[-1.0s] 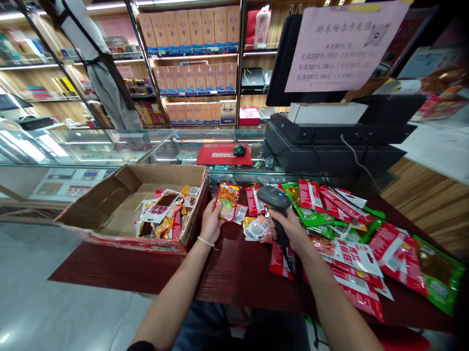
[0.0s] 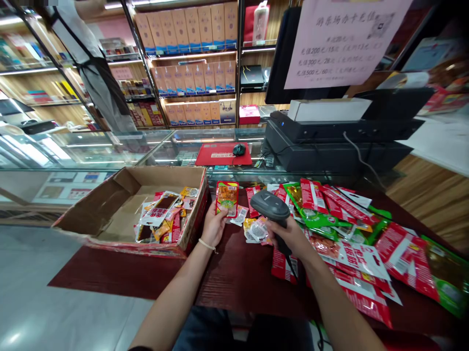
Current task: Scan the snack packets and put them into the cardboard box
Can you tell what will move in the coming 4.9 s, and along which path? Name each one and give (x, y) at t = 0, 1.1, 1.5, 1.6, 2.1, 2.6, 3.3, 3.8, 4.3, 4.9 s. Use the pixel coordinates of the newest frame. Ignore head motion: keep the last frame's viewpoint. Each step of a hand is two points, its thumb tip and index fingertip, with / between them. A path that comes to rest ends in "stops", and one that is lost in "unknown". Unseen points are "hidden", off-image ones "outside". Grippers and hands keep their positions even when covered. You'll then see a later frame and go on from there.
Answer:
black handheld barcode scanner: (272, 209) (270, 204) (284, 198) (287, 199) (291, 200) (286, 199) (285, 201) (284, 200) (278, 204) (269, 209)
orange snack packet with red border: (227, 199) (163, 208) stops
small pink and white snack packet: (239, 215) (239, 215) (239, 215) (239, 215) (242, 213) (236, 207) (234, 201) (238, 199) (231, 201) (229, 200)
left hand: (230, 209)/(224, 199) (152, 201)/(154, 194) (219, 203)/(225, 194) (240, 205)/(246, 197) (244, 224)/(244, 211) (234, 210)/(235, 205) (231, 203)/(234, 200) (238, 210)/(238, 197) (233, 205)/(226, 197) (232, 204)/(226, 197)
right hand: (265, 221)/(271, 224) (262, 214)/(267, 221) (277, 207)/(280, 215) (280, 207)/(283, 215) (284, 205)/(285, 211) (280, 207)/(283, 212) (277, 208)/(283, 210) (276, 209)/(282, 210) (273, 214)/(276, 213) (265, 218)/(269, 216)

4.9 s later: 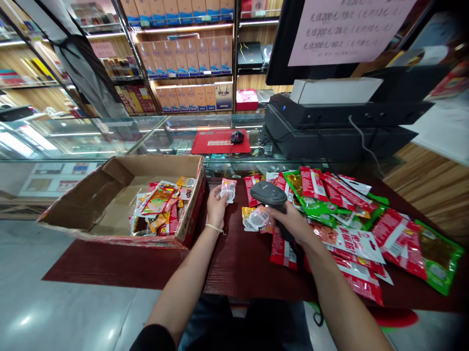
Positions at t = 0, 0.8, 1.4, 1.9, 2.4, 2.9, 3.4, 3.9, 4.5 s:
black handheld barcode scanner: (270, 198) (272, 197) (321, 205) (392, 257) (376, 275) (363, 276) (313, 218) (281, 218) (294, 201)
small pink and white snack packet: (228, 190) (169, 213) hidden hidden hidden hidden hidden hidden hidden
long red snack packet: (283, 248) (283, 248) (283, 248) (292, 242) (280, 228) (272, 211) (238, 191) (233, 191) (235, 186)
left hand: (231, 193)/(224, 186) (158, 194)/(163, 186) (206, 191)/(212, 180) (304, 267)/(289, 237) (287, 254)/(281, 225) (276, 228)/(275, 214) (252, 199)/(249, 197) (243, 198)/(241, 198) (245, 198)/(237, 190)
right hand: (266, 208)/(270, 206) (264, 207)/(271, 212) (310, 216)/(313, 218) (371, 265)/(374, 270) (356, 282)/(362, 295) (342, 283)/(349, 302) (301, 230)/(306, 229) (273, 228)/(279, 234) (282, 214)/(292, 216)

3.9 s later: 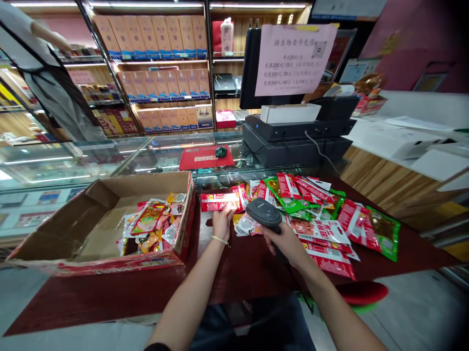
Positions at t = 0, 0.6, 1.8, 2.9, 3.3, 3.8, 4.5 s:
black handheld barcode scanner: (265, 216) (272, 200) (265, 194) (370, 246) (387, 241) (315, 210) (257, 206)
long red snack packet: (222, 201) (223, 195) (132, 236) stops
white packet with dark brown snack: (322, 230) (322, 230) (322, 230) (322, 233) (277, 219) (241, 205) (215, 195)
left hand: (231, 205)/(230, 206) (233, 203)/(225, 197) (218, 204)/(220, 195) (306, 239)/(312, 240) (301, 223)/(302, 226) (232, 206)/(232, 207) (222, 201)/(216, 196)
right hand: (259, 226)/(266, 231) (264, 211)/(272, 212) (258, 205)/(263, 207) (359, 250)/(363, 256) (370, 245)/(373, 253) (304, 218)/(309, 225) (252, 215)/(256, 210)

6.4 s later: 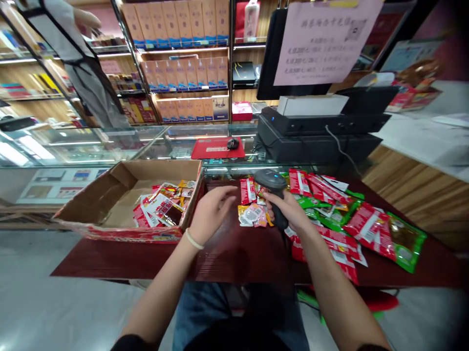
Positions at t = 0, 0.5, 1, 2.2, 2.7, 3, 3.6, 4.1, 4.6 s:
black handheld barcode scanner: (271, 184) (274, 178) (255, 182) (262, 181) (256, 184) (267, 180) (281, 176) (278, 179) (272, 180)
small pink and clear snack packet: (254, 214) (257, 212) (223, 187) (210, 166) (169, 206) hidden hidden hidden hidden
small pink and clear snack packet: hidden hidden (253, 214) (253, 214) (253, 214) (253, 214) (261, 214) (240, 198) (237, 192)
left hand: (232, 198)/(236, 189) (257, 216)/(255, 200) (228, 189)/(224, 185) (203, 172)/(200, 162) (157, 186)/(158, 179) (209, 181)/(212, 175) (266, 224)/(259, 205) (240, 192)/(237, 187) (233, 187)/(230, 187)
right hand: (264, 194)/(267, 196) (268, 186)/(273, 192) (251, 189)/(256, 194) (256, 190)/(260, 196) (250, 193)/(256, 199) (262, 187)/(266, 189) (275, 181)/(281, 182) (270, 184)/(276, 188) (265, 186)/(271, 188)

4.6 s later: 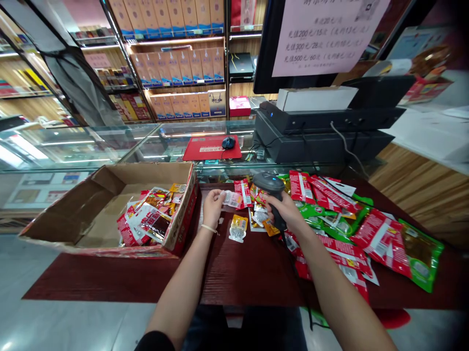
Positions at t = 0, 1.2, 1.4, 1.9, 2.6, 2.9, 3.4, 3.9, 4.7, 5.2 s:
black handheld barcode scanner: (270, 187) (255, 198) (260, 192) (259, 195) (267, 191) (272, 187) (270, 189) (265, 189) (252, 198) (259, 194)
small pink and clear snack packet: (232, 199) (214, 186) (218, 186) (147, 183) hidden hidden hidden hidden hidden hidden
small yellow and clear snack packet: (238, 228) (238, 228) (238, 228) (238, 228) (238, 228) (238, 228) (236, 230) (222, 197) (219, 196) (198, 185)
left hand: (227, 193)/(223, 194) (214, 191)/(211, 187) (218, 188)/(216, 184) (146, 184)/(148, 177) (206, 198)/(210, 188) (242, 212)/(243, 210) (239, 230)/(237, 222) (224, 201)/(222, 195) (220, 198)/(217, 193) (195, 194)/(194, 180)
right hand: (262, 195)/(269, 197) (250, 208)/(256, 209) (255, 202)/(262, 207) (253, 206)/(258, 213) (261, 199)/(267, 203) (267, 197)/(271, 198) (263, 196)/(269, 199) (259, 199)/(263, 200) (248, 209)/(253, 212) (251, 204)/(258, 212)

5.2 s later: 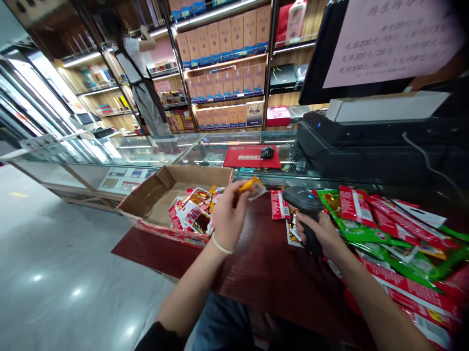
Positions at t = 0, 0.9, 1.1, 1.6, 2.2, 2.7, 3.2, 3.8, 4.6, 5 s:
black handheld barcode scanner: (303, 205) (309, 197) (317, 196) (339, 195) (323, 198) (300, 205) (305, 203) (316, 201) (352, 195) (391, 196)
short red snack packet: (279, 204) (279, 204) (279, 204) (282, 200) (254, 194) (250, 196) (251, 196) (217, 171) (202, 197) (202, 197)
left hand: (245, 194)/(244, 183) (229, 190)/(233, 183) (263, 194)/(268, 188) (288, 208)/(275, 200) (257, 199)/(255, 197) (261, 200)/(258, 198) (263, 200)/(259, 199) (217, 185)/(213, 173) (275, 202)/(279, 194) (320, 215)/(311, 200)
right hand: (295, 213)/(301, 223) (301, 205)/(306, 208) (310, 205)/(316, 208) (332, 200)/(333, 206) (314, 205)/(319, 213) (296, 214)/(301, 217) (298, 213)/(305, 218) (304, 210)/(308, 218) (340, 205)/(341, 208) (376, 203)/(375, 209)

